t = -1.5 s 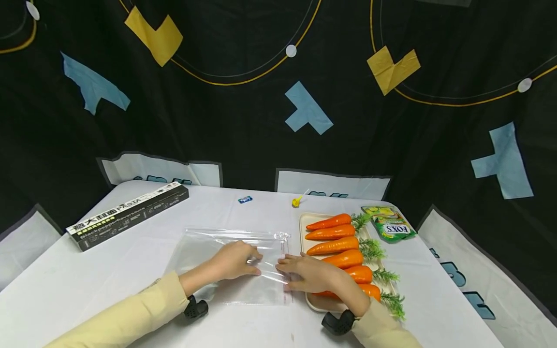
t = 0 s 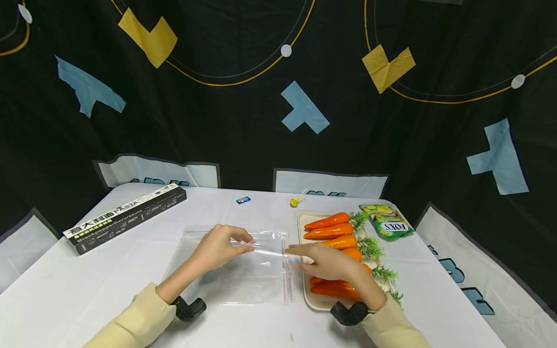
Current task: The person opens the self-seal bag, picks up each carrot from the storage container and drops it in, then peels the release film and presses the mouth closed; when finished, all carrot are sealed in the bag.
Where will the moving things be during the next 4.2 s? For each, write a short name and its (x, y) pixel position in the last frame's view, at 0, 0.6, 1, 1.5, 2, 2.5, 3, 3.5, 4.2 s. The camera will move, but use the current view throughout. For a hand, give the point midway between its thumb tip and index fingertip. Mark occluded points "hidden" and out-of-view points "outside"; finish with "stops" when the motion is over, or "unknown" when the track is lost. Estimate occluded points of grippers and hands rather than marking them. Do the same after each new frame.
orange carrot with green top: (329, 221) (329, 221) (329, 221) (329, 221) (327, 222) (328, 221) (330, 216) (334, 203) (326, 225)
right hand: (284, 258) (321, 216) (328, 214) (332, 215) (334, 216) (334, 217) (336, 213) (341, 201) (335, 222)

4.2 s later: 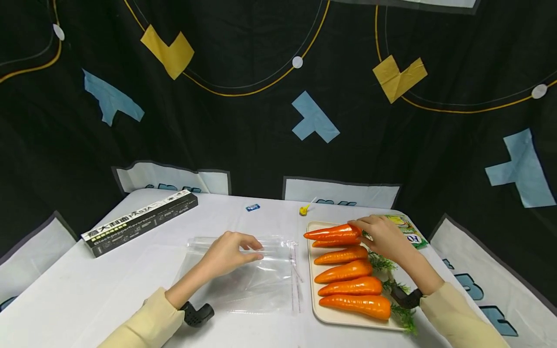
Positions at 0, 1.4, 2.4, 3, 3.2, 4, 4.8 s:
orange carrot with green top: (335, 233) (272, 273) (272, 273) (261, 270) (258, 270) (254, 272) (249, 272)
right hand: (345, 231) (283, 268) (294, 274) (283, 267) (280, 266) (286, 273) (333, 235)

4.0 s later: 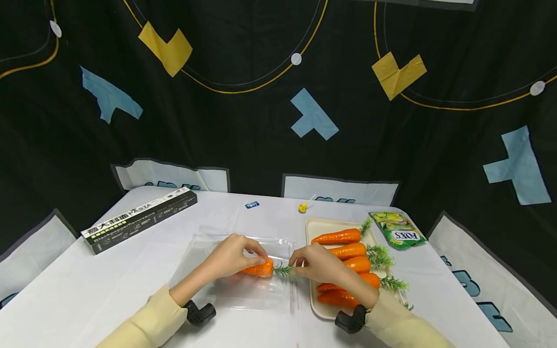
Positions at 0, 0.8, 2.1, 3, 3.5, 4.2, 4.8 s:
orange carrot with green top: (339, 237) (339, 237) (338, 233) (333, 231) (322, 255) (291, 279) (271, 277)
right hand: (284, 270) (332, 232) (344, 229) (341, 232) (332, 257) (304, 278) (282, 274)

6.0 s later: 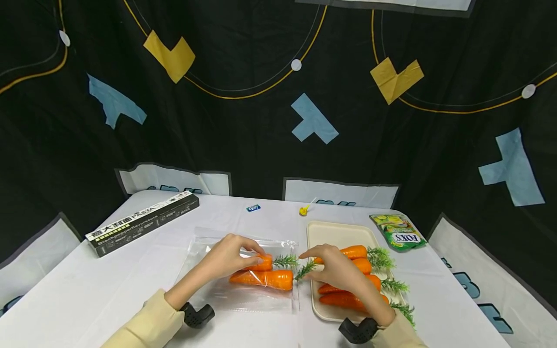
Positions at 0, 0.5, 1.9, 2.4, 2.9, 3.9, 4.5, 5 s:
clear self-seal plastic bag: (238, 276) (237, 276) (238, 275) (238, 276) (238, 275) (239, 276) (245, 266) (253, 256)
orange carrot with green top: (254, 265) (254, 265) (254, 265) (254, 265) (254, 265) (254, 265) (244, 259) (245, 259)
orange carrot with green top: (265, 279) (265, 280) (242, 280) (239, 282) (239, 282) (239, 282) (247, 277) (261, 270)
left hand: (256, 257) (257, 257) (256, 256) (256, 254) (259, 255) (270, 239) (252, 216) (239, 204)
right hand: (295, 266) (302, 267) (283, 281) (287, 297) (289, 301) (291, 297) (296, 266) (306, 244)

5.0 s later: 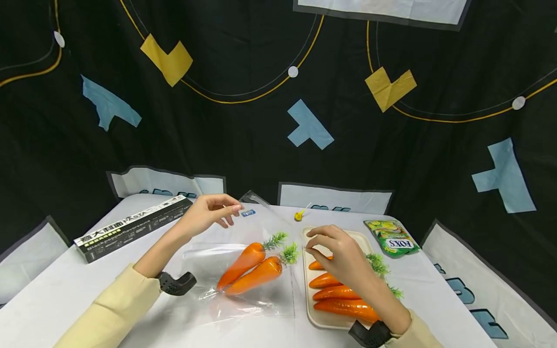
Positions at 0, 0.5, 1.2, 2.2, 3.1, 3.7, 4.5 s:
clear self-seal plastic bag: (248, 261) (256, 252) (247, 252) (244, 255) (250, 252) (253, 254) (257, 254)
orange carrot with green top: (243, 264) (245, 263) (230, 257) (232, 259) (235, 259) (242, 260) (245, 259)
orange carrot with green top: (257, 276) (271, 269) (255, 268) (256, 273) (258, 273) (261, 272) (264, 276)
thin release film strip: hidden (278, 207) (280, 203) (286, 206) (290, 207) (297, 204) (303, 205)
left hand: (235, 208) (226, 199) (237, 195) (243, 198) (245, 194) (262, 199) (262, 202)
right hand: (302, 250) (317, 237) (309, 249) (289, 266) (302, 245) (286, 204) (297, 196)

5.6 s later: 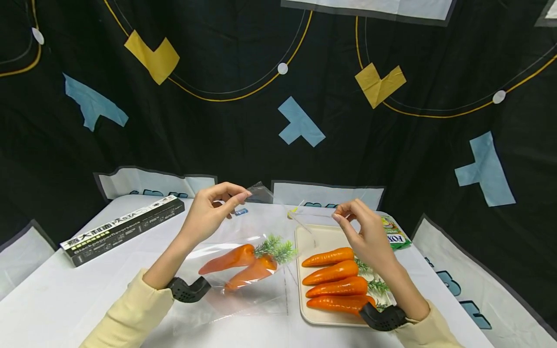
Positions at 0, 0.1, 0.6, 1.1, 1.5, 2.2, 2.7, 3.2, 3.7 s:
orange carrot with green top: (231, 259) (231, 259) (232, 256) (230, 255) (228, 253) (224, 253) (232, 253) (222, 249) (221, 254)
orange carrot with green top: (253, 273) (253, 273) (254, 270) (252, 268) (251, 266) (249, 264) (257, 263) (244, 261) (243, 269)
thin release film strip: (308, 215) (311, 216) (326, 222) (337, 229) (346, 239) (353, 246) (356, 246) (372, 244) (410, 246)
left hand: (240, 197) (240, 196) (236, 193) (230, 190) (227, 189) (220, 185) (223, 186) (223, 187) (225, 190)
right hand: (328, 216) (333, 218) (353, 226) (368, 237) (381, 248) (393, 260) (396, 261) (405, 263) (419, 259)

